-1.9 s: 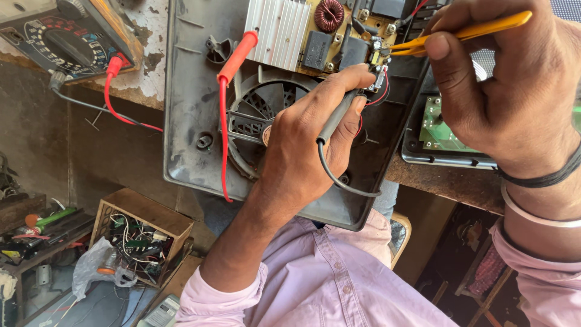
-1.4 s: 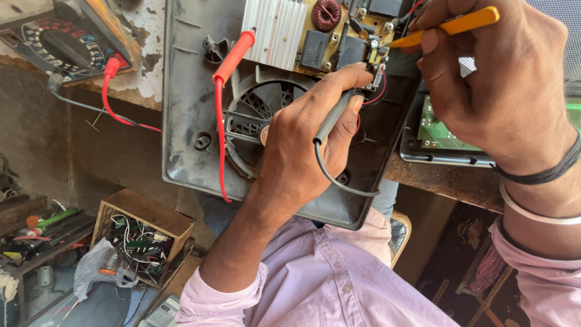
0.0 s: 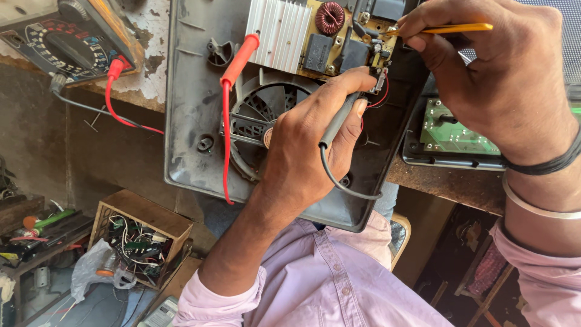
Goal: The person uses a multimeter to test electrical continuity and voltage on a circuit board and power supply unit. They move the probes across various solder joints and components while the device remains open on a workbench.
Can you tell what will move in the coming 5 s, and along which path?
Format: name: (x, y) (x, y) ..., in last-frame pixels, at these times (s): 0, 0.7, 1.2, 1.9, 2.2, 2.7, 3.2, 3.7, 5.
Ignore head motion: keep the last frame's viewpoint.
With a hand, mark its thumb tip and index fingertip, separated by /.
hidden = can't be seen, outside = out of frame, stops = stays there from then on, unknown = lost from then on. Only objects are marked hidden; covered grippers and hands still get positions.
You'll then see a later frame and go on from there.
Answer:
yellow tweezers: (442, 29) (453, 18) (444, 27) (426, 52) (394, 84) (391, 107) (418, 93) (434, 85) (487, 33)
red multimeter probe: (240, 60) (240, 60) (240, 60) (240, 60) (228, 82) (182, 65) (228, 56) (196, 56) (210, 44)
black multimeter probe: (339, 120) (334, 115) (334, 115) (271, 164) (237, 119) (225, 116) (243, 109) (196, 98) (237, 158)
left hand: (362, 104)/(363, 85) (358, 97)/(362, 81) (360, 100)/(363, 85) (273, 113)/(268, 99) (246, 64)/(222, 19) (211, 67)/(149, 6) (234, 65)/outside (223, 46)/(225, 16) (277, 80)/(243, 54)
right hand: (425, 39)/(426, 33) (436, 31)/(435, 29) (427, 38)/(425, 37) (415, 60)/(416, 52) (389, 105)/(383, 76) (385, 121)/(383, 87) (399, 86)/(402, 68) (400, 75)/(412, 64) (423, 36)/(434, 0)

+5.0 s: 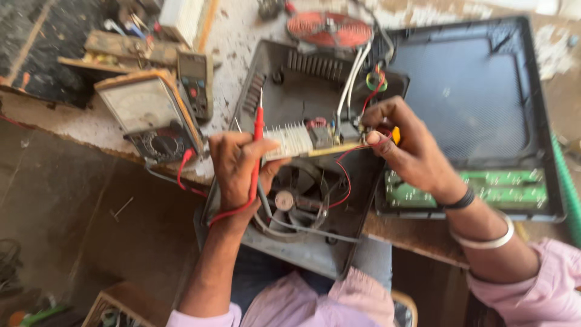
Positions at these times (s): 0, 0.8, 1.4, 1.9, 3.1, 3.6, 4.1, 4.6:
yellow tweezers: (395, 136) (393, 139) (403, 141) (427, 163) (359, 183) (359, 190) (363, 193) (359, 186)
red multimeter probe: (258, 136) (267, 153) (287, 140) hidden (300, 158) (310, 168) stops
black multimeter probe: (263, 198) (264, 195) (295, 158) hidden (301, 174) (309, 180) stops
circuit board with heatsink: (320, 139) (331, 150) (335, 143) hidden (337, 131) (327, 134) stops
left hand: (290, 156)/(274, 141) (297, 158)/(279, 151) (282, 136)/(277, 139) unknown
right hand: (364, 137)/(369, 122) (361, 159)/(362, 138) (384, 138)/(398, 148) (407, 143)/(408, 146) (339, 178)/(337, 163) (341, 184)/(341, 171) (347, 183)/(345, 172) (340, 183)/(337, 171)

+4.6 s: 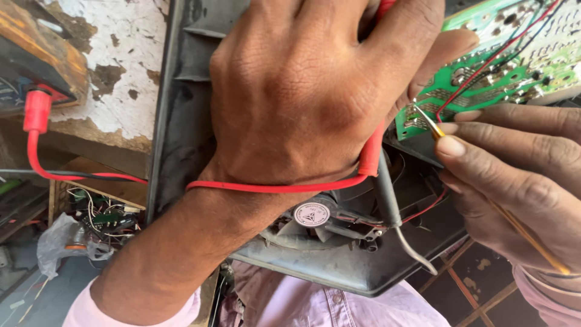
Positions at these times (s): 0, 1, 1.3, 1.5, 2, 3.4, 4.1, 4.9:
yellow tweezers: (495, 202) (486, 199) (488, 197) (485, 195) (486, 193) (478, 200) (463, 191) (482, 188)
red multimeter probe: (374, 144) (371, 140) (371, 140) (369, 138) (370, 132) (369, 133) (359, 126) (357, 45)
black multimeter probe: (386, 189) (385, 189) (385, 187) (384, 186) (385, 182) (384, 178) (376, 178) (359, 156)
circuit board with heatsink: (495, 59) (496, 64) (497, 62) (493, 62) (498, 60) (493, 65) (502, 50) (502, 34)
left hand: (418, 64)/(411, 0) (418, 57)/(424, 3) (426, 44)/(422, 5) (424, 40)/(416, 6) (384, 43)/(415, 12) (373, 50)/(394, 45) (412, 50)/outside (425, 27)/(394, 1)
right hand: (431, 161)/(438, 143) (434, 156)/(440, 135) (430, 154)/(433, 136) (430, 151)/(432, 131) (438, 149)/(438, 131) (445, 152)/(436, 134) (447, 156)/(429, 130) (438, 181)/(433, 133)

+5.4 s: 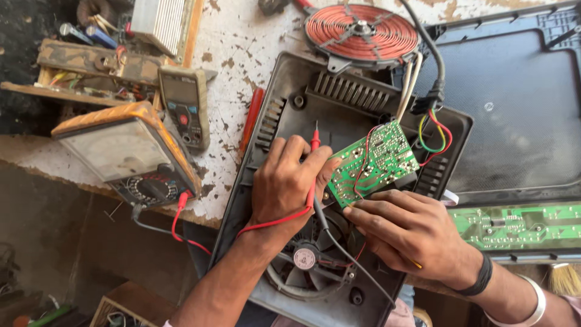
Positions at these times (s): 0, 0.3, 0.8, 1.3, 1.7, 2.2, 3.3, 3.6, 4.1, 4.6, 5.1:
yellow tweezers: (386, 238) (387, 234) (388, 233) (386, 231) (383, 233) (381, 231) (395, 224) (402, 190) (393, 204) (390, 200) (385, 198)
right hand: (371, 237)/(350, 208) (373, 232)/(354, 204) (372, 229)/(353, 204) (369, 229)/(352, 202) (365, 227)/(347, 205) (368, 226)/(348, 202) (372, 215)/(369, 195) (385, 195)/(398, 180) (384, 200)/(389, 190) (387, 200)/(393, 190) (381, 200)/(387, 191)

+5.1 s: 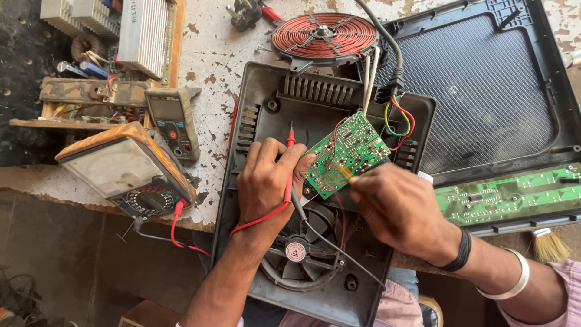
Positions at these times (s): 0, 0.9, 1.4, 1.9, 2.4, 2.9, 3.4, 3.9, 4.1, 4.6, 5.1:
yellow tweezers: (361, 189) (327, 192) (322, 186) (325, 185) (321, 187) (319, 185) (324, 189) (323, 190) (325, 187) (329, 185) (371, 219)
right hand: (359, 191)/(362, 182) (349, 218)/(328, 190) (348, 217)/(326, 186) (349, 218)/(326, 187) (349, 221)/(323, 188) (346, 219)/(322, 188) (347, 218)/(324, 189) (347, 211)/(326, 188) (347, 211)/(327, 188) (352, 216)/(329, 186) (348, 206)/(341, 194)

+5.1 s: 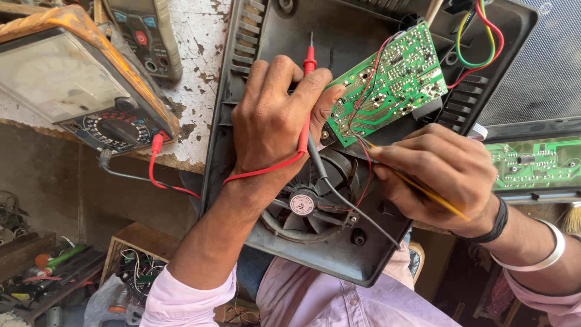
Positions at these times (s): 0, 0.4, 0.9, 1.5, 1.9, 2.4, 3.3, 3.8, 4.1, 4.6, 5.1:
yellow tweezers: (413, 182) (396, 181) (410, 205) (404, 211) (408, 215) (406, 214) (410, 214) stops
right hand: (381, 162)/(377, 147) (374, 171)/(358, 151) (377, 176)/(347, 150) (374, 177)/(345, 153) (377, 180)/(346, 156) (376, 181)/(348, 157) (377, 178)/(352, 158) (379, 181)/(356, 159) (379, 182)/(353, 160) (379, 180)/(356, 160) (379, 184)/(351, 162)

